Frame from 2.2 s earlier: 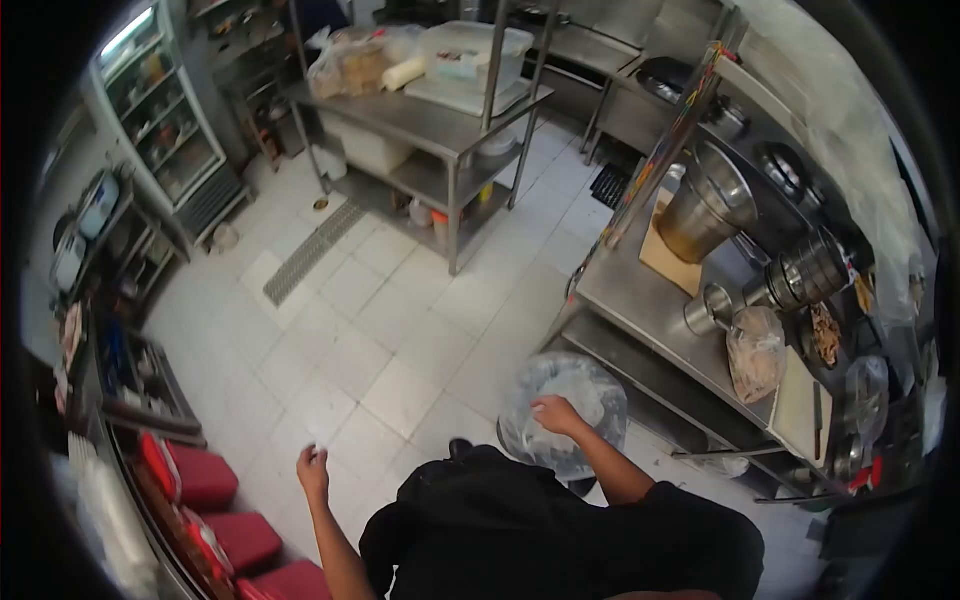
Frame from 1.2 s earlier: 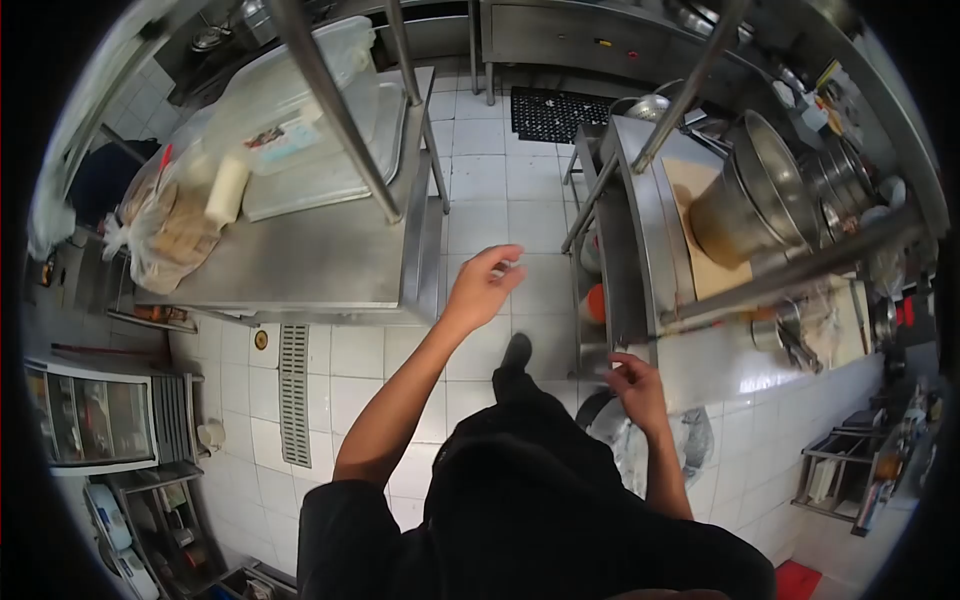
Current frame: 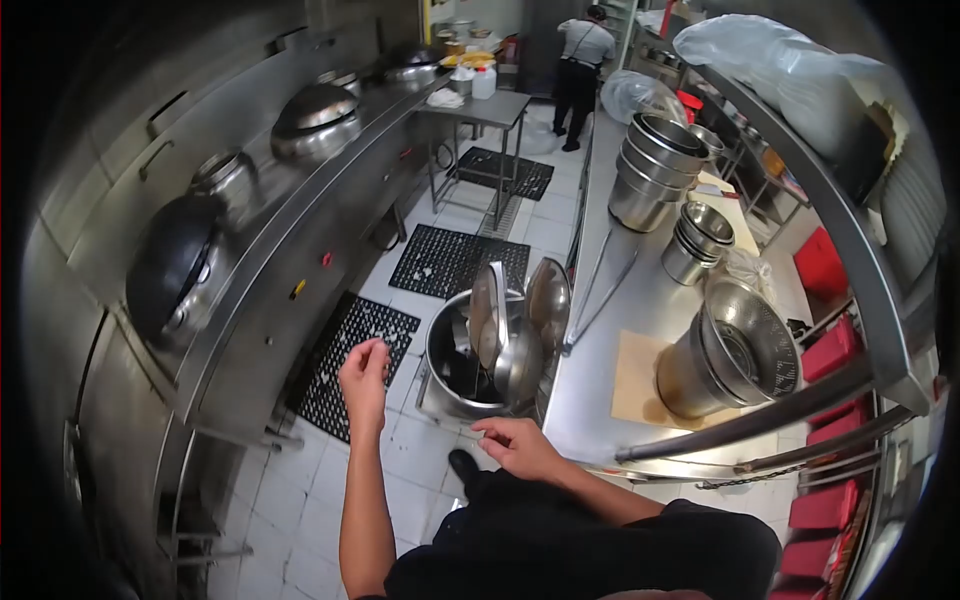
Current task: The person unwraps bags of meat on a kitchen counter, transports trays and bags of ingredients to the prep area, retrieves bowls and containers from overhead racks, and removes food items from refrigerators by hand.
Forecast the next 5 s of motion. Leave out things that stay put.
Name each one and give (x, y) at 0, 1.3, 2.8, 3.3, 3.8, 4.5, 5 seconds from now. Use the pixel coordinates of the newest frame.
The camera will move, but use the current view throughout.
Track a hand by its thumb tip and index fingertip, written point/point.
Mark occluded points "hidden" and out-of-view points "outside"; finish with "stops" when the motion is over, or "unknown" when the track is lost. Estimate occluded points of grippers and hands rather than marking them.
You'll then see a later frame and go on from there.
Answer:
left hand: (381, 344)/(382, 342) (305, 234)/(311, 234) (467, 122)/(471, 125) (475, 127)/(476, 132) (526, 125)/(528, 128) stops
right hand: (485, 438)/(475, 424) (363, 299)/(370, 299) (483, 174)/(495, 177) (540, 159)/(550, 163) (543, 166)/(553, 170) (529, 148)/(536, 155) (527, 145)/(535, 150)

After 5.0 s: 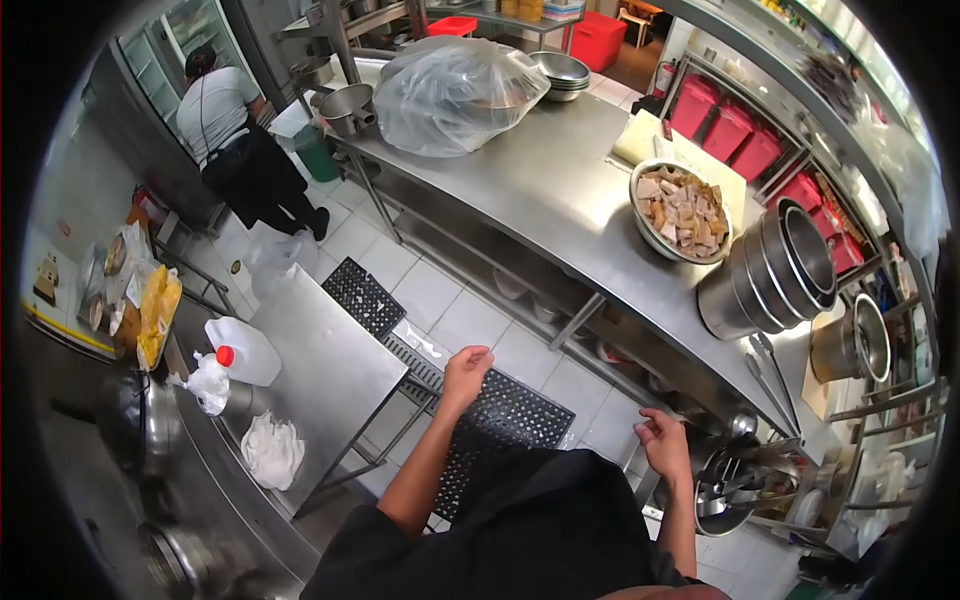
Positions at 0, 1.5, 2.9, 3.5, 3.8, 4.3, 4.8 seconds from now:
left hand: (491, 355)/(488, 349) (443, 189)/(437, 189) (479, 44)/(485, 42) (485, 45)/(498, 47) (479, 42)/(489, 42) (482, 48)/(493, 43) (481, 51)/(486, 49)
right hand: (640, 428)/(642, 413) (604, 262)/(598, 253) (478, 51)/(490, 55) (518, 56)/(523, 57) (539, 72)/(542, 71) (502, 57)/(504, 53) (473, 52)/(487, 50)

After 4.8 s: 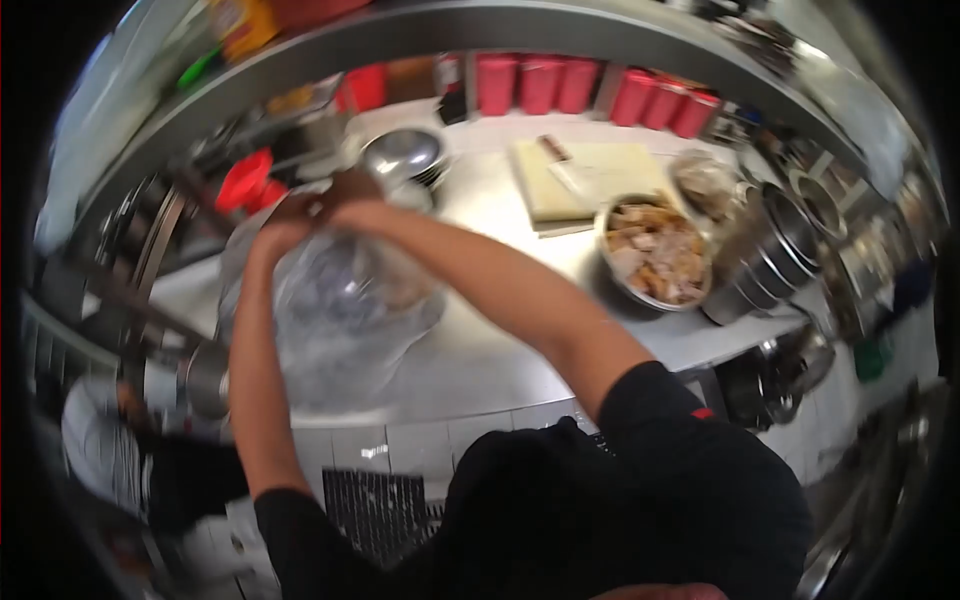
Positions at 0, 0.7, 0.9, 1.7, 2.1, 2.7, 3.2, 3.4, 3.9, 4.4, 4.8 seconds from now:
large clear plastic bag: (338, 300) (331, 305) (334, 303) (326, 311) (318, 310) (324, 308) (311, 306) (302, 315) (289, 350) (318, 351) (319, 367)
left hand: (326, 214)/(324, 201) (324, 205)/(324, 198) (323, 208)/(329, 201) (327, 212)/(313, 191) (299, 212)/(299, 194) (314, 196)/(297, 191) (190, 271)/(187, 278) (178, 376)/(180, 378) (344, 350)/(328, 326) (400, 411)/(391, 400) (298, 341)/(307, 337)
right hand: (318, 225)/(330, 206) (340, 205)/(339, 192) (341, 203)/(339, 189) (346, 201)/(355, 191) (356, 208)/(359, 195) (369, 223)/(369, 202) (440, 191)/(437, 187) (491, 207)/(492, 201) (438, 273)/(406, 261) (424, 316)/(416, 300) (377, 264)/(376, 260)

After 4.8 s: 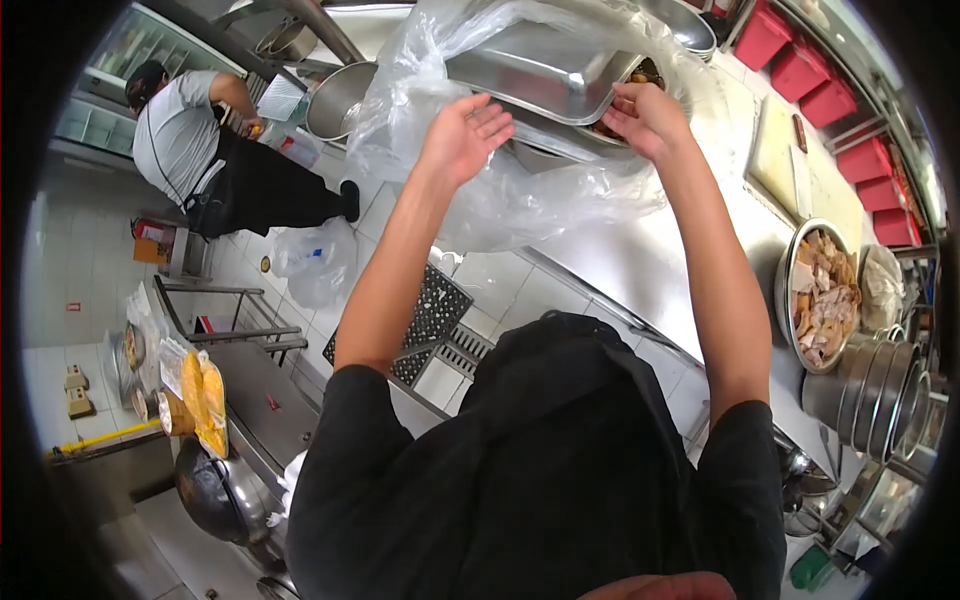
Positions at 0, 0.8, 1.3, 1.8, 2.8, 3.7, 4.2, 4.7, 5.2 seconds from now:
large clear plastic bag: (518, 127) (518, 127) (514, 91) (524, 117) (634, 164) stops
rectangular steel pan: (537, 72) (522, 1) (531, 5) (548, 61) (652, 153) stops
left hand: (482, 97)/(490, 101) (454, 70)/(417, 55) (519, 188)/(518, 167) (542, 209)/(528, 178) (777, 361)/(785, 336) (743, 536)/(746, 534) (756, 587)/(758, 585) outside (773, 588)/(776, 583)
right hand: (614, 84)/(612, 82) (615, 7)/(604, 1) (615, 12)/(607, 6) (623, 83)/(616, 79) (758, 447)/(761, 428) (703, 584)/(707, 581) outside outside outside/(752, 598)

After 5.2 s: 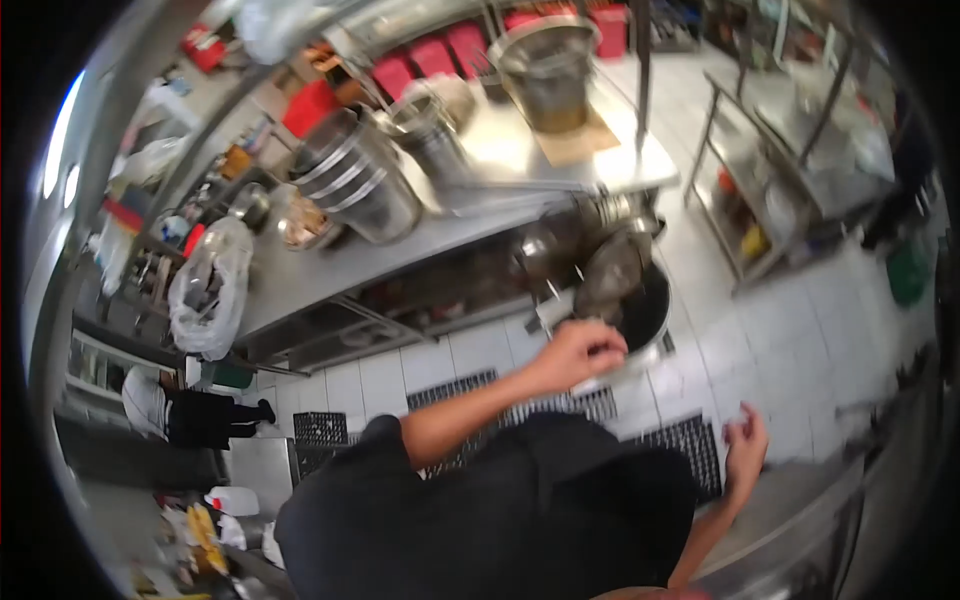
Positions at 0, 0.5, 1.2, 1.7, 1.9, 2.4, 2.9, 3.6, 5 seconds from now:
left hand: (620, 361)/(623, 350) (729, 389)/(730, 380) (796, 357)/(791, 351) (806, 295)/(802, 291) (818, 283)/(813, 281) (797, 230)/(791, 227) (740, 113)/(736, 114) (648, 51)/(647, 52) (525, 8)/(524, 10)
right hand: (732, 427)/(742, 405) (792, 419)/(799, 407) (868, 352)/(869, 342) (866, 341)/(867, 328) (866, 327)/(866, 317) (834, 232)/(828, 223) (760, 95)/(755, 93) outside (569, 7)/(568, 8)

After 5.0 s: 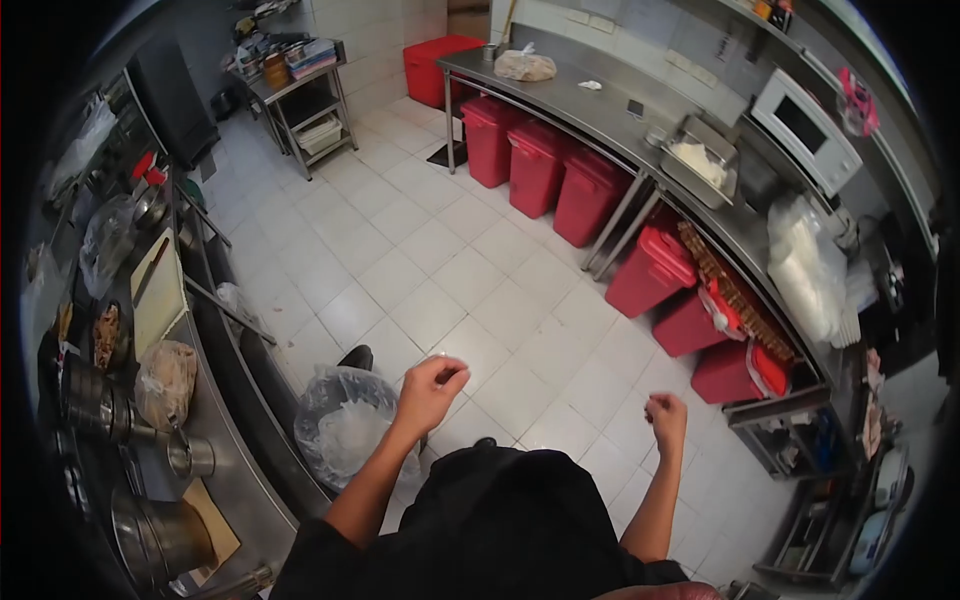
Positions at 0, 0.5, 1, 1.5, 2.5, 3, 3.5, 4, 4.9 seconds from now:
small plastic bag of meat: (165, 384) (165, 384) (165, 384) (165, 384) (165, 384) (165, 384) (178, 416) (176, 403) (157, 360)
left hand: (464, 373)/(462, 369) (481, 223)/(478, 222) (338, 229)/(335, 233) (256, 202)/(252, 202) (192, 249)/(187, 256) (157, 304)/(147, 317) (162, 413)/(169, 440) (150, 415)/(158, 422) (122, 371)/(123, 387)
right hand: (649, 402)/(648, 399) (631, 322)/(630, 320) (483, 174)/(478, 171) (416, 171)/(418, 173) (253, 185)/(252, 187) (187, 231)/(185, 232) (189, 225)/(187, 226) (203, 204)/(203, 207) (201, 209)/(201, 211)

